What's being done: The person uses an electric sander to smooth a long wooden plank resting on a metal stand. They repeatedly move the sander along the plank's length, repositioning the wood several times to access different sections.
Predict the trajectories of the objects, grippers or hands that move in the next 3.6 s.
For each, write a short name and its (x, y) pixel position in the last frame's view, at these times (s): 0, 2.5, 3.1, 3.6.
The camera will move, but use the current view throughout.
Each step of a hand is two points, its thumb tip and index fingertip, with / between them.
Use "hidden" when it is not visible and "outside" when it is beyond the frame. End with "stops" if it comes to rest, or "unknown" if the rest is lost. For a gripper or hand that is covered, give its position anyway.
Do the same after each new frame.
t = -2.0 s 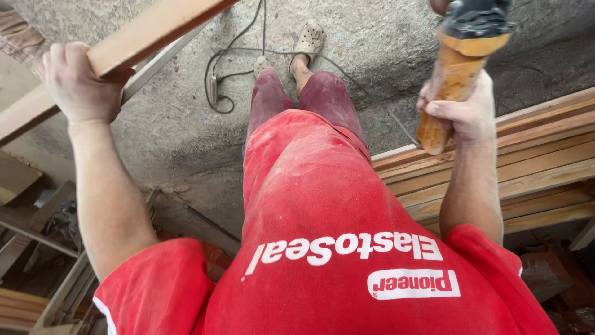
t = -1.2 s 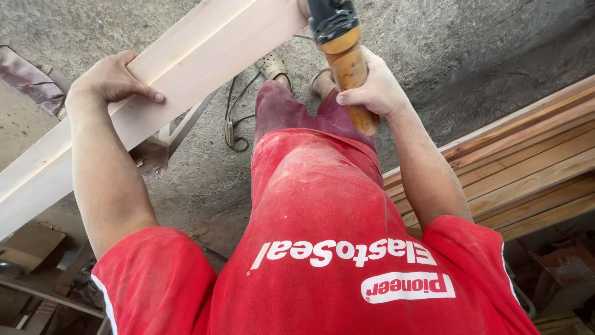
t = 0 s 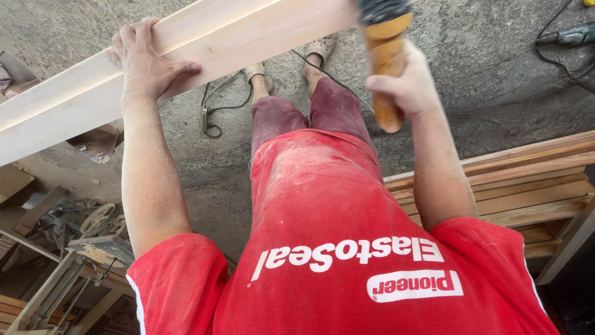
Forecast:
yellow and black electric sander: (386, 39) (306, 141) (380, 120) (459, 104)
long pale wooden plank: (167, 58) hidden (192, 99) (200, 95)
right hand: (367, 82)/(375, 49) (309, 175)/(310, 144) (368, 160)/(374, 128) (436, 138)/(443, 111)

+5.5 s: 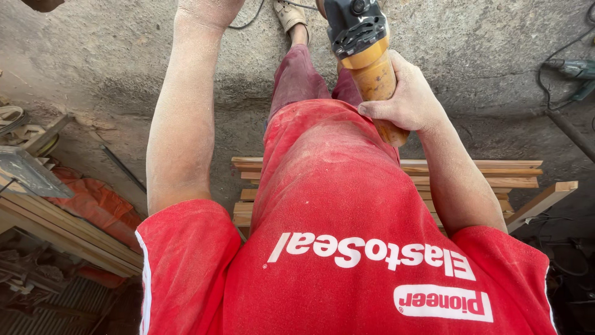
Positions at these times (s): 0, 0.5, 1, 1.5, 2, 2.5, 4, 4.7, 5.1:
yellow and black electric sander: (367, 61) (371, 53) (484, 58) outside (552, 72) outside outside outside outside
right hand: (360, 108)/(366, 64) (363, 101)/(372, 57) (452, 107)/(465, 70) (570, 97)/(571, 72) (506, 109)/(511, 82) (334, 27)/outside outside outside (536, 4)/outside

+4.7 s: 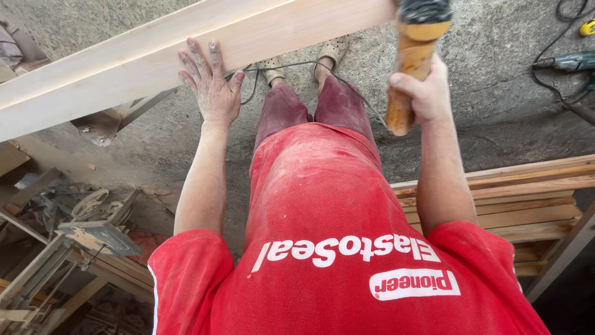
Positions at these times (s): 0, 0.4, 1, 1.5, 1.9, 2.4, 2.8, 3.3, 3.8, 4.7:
yellow and black electric sander: (418, 42) (383, 57) (310, 77) (259, 87) (171, 100) (258, 129) (234, 143) (225, 147) (247, 146) (323, 125)
long pale wooden plank: (177, 54) (187, 53) (183, 62) (133, 78) (100, 82) (118, 78) (88, 26) (133, 81) (141, 80) (147, 111)
left hand: (244, 72)/(216, 41) (237, 75)/(213, 45) (195, 80)/(165, 64) (129, 93)/(92, 76) (119, 100)/(78, 68) (125, 83)/(125, 54) (103, 44)/(63, 2) (117, 71)/(113, 66) (186, 71)/(179, 55) (206, 107)/(201, 98)
right hand: (390, 77)/(398, 56) (374, 90)/(381, 62) (314, 114)/(315, 86) (249, 117)/(256, 95) (177, 134)/(180, 110) (252, 158)/(259, 137) (231, 177)/(241, 145) (226, 181)/(231, 145) (248, 182)/(251, 143) (317, 158)/(316, 127)

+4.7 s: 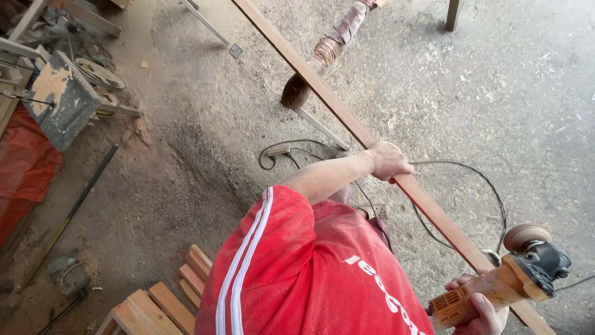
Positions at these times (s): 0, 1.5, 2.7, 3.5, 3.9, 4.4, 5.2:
yellow and black electric sander: (507, 282) (409, 226) (400, 230) (364, 160) (400, 188) (370, 162) (424, 225)
long pale wooden plank: (358, 132) (350, 116) (308, 68) (318, 75) (317, 75) (311, 68) (339, 98)
left hand: (394, 176)/(400, 170) (337, 104)/(344, 98) (336, 107)/(351, 99) (338, 98)/(351, 94) (340, 94)/(350, 93) (334, 90)/(347, 92) (336, 104)/(344, 92)
right hand: (477, 293)/(478, 274) (381, 223)/(388, 222) (369, 239)/(381, 228) (339, 176)/(351, 170) (371, 190)/(385, 190) (346, 172)/(361, 169) (400, 227)/(411, 222)

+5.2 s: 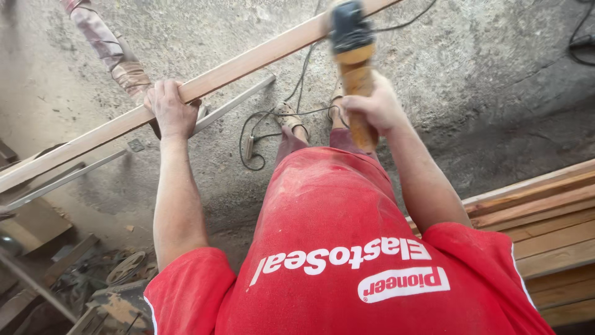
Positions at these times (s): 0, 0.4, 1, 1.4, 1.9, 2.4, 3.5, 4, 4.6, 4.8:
yellow and black electric sander: (355, 63) (404, 30) (438, 18) outside (497, 6) outside outside outside (408, 38) (376, 48)
long pale wooden plank: (186, 92) (193, 78) (207, 74) (191, 88) (220, 76) (221, 81) (223, 74) (221, 78) (215, 87) (210, 79)
left hand: (192, 97)/(179, 84) (274, 56)/(255, 35) (279, 54)/(253, 42) (274, 59)/(253, 47) (279, 65)/(256, 54) (278, 69)/(256, 56) (279, 64)/(255, 53) (278, 64)/(257, 52) (286, 65)/(264, 55) (285, 58)/(266, 50)
right hand: (344, 96)/(348, 75) (395, 74)/(396, 53) (433, 58)/(433, 37) (494, 22)/(492, 10) (477, 49)/(477, 30) (511, 34)/(508, 19) (533, 23)/(530, 5) (544, 20)/(540, 8) (397, 76)/(400, 56) (366, 86)/(365, 66)

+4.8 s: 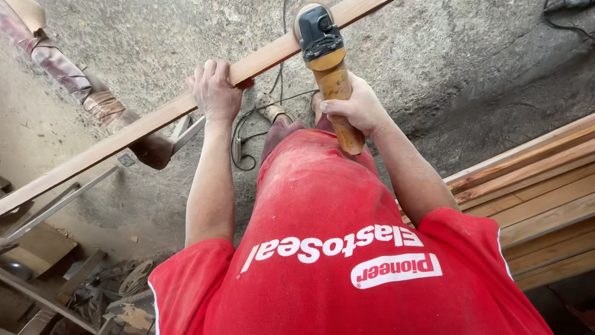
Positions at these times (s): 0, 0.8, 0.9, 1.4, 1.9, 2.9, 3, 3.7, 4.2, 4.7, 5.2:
yellow and black electric sander: (329, 68) (349, 66) (357, 62) (401, 43) (464, 15) (227, 121) (208, 135) (207, 131) (195, 138) (183, 144) (257, 109)
long pale wooden plank: (177, 108) (179, 106) (181, 105) (181, 105) (185, 104) (144, 125) (145, 126) (132, 130) (134, 130) (137, 126) (140, 125)
left hand: (249, 78)/(229, 73) (251, 77)/(226, 71) (253, 79)/(226, 73) (250, 78)/(222, 74) (246, 77)/(222, 73) (128, 155)/(99, 129) (120, 149)/(108, 136) (121, 143)/(106, 130) (123, 140)/(105, 131) (123, 142)/(109, 129) (126, 140)/(111, 138)
right hand: (323, 105)/(322, 84) (343, 101)/(345, 77) (351, 98)/(353, 74) (386, 81)/(387, 59) (445, 46)/(445, 26) (236, 156)/(236, 135) (218, 165)/(216, 142) (209, 161)/(218, 144) (200, 168)/(207, 147) (192, 175)/(197, 153) (250, 141)/(263, 120)

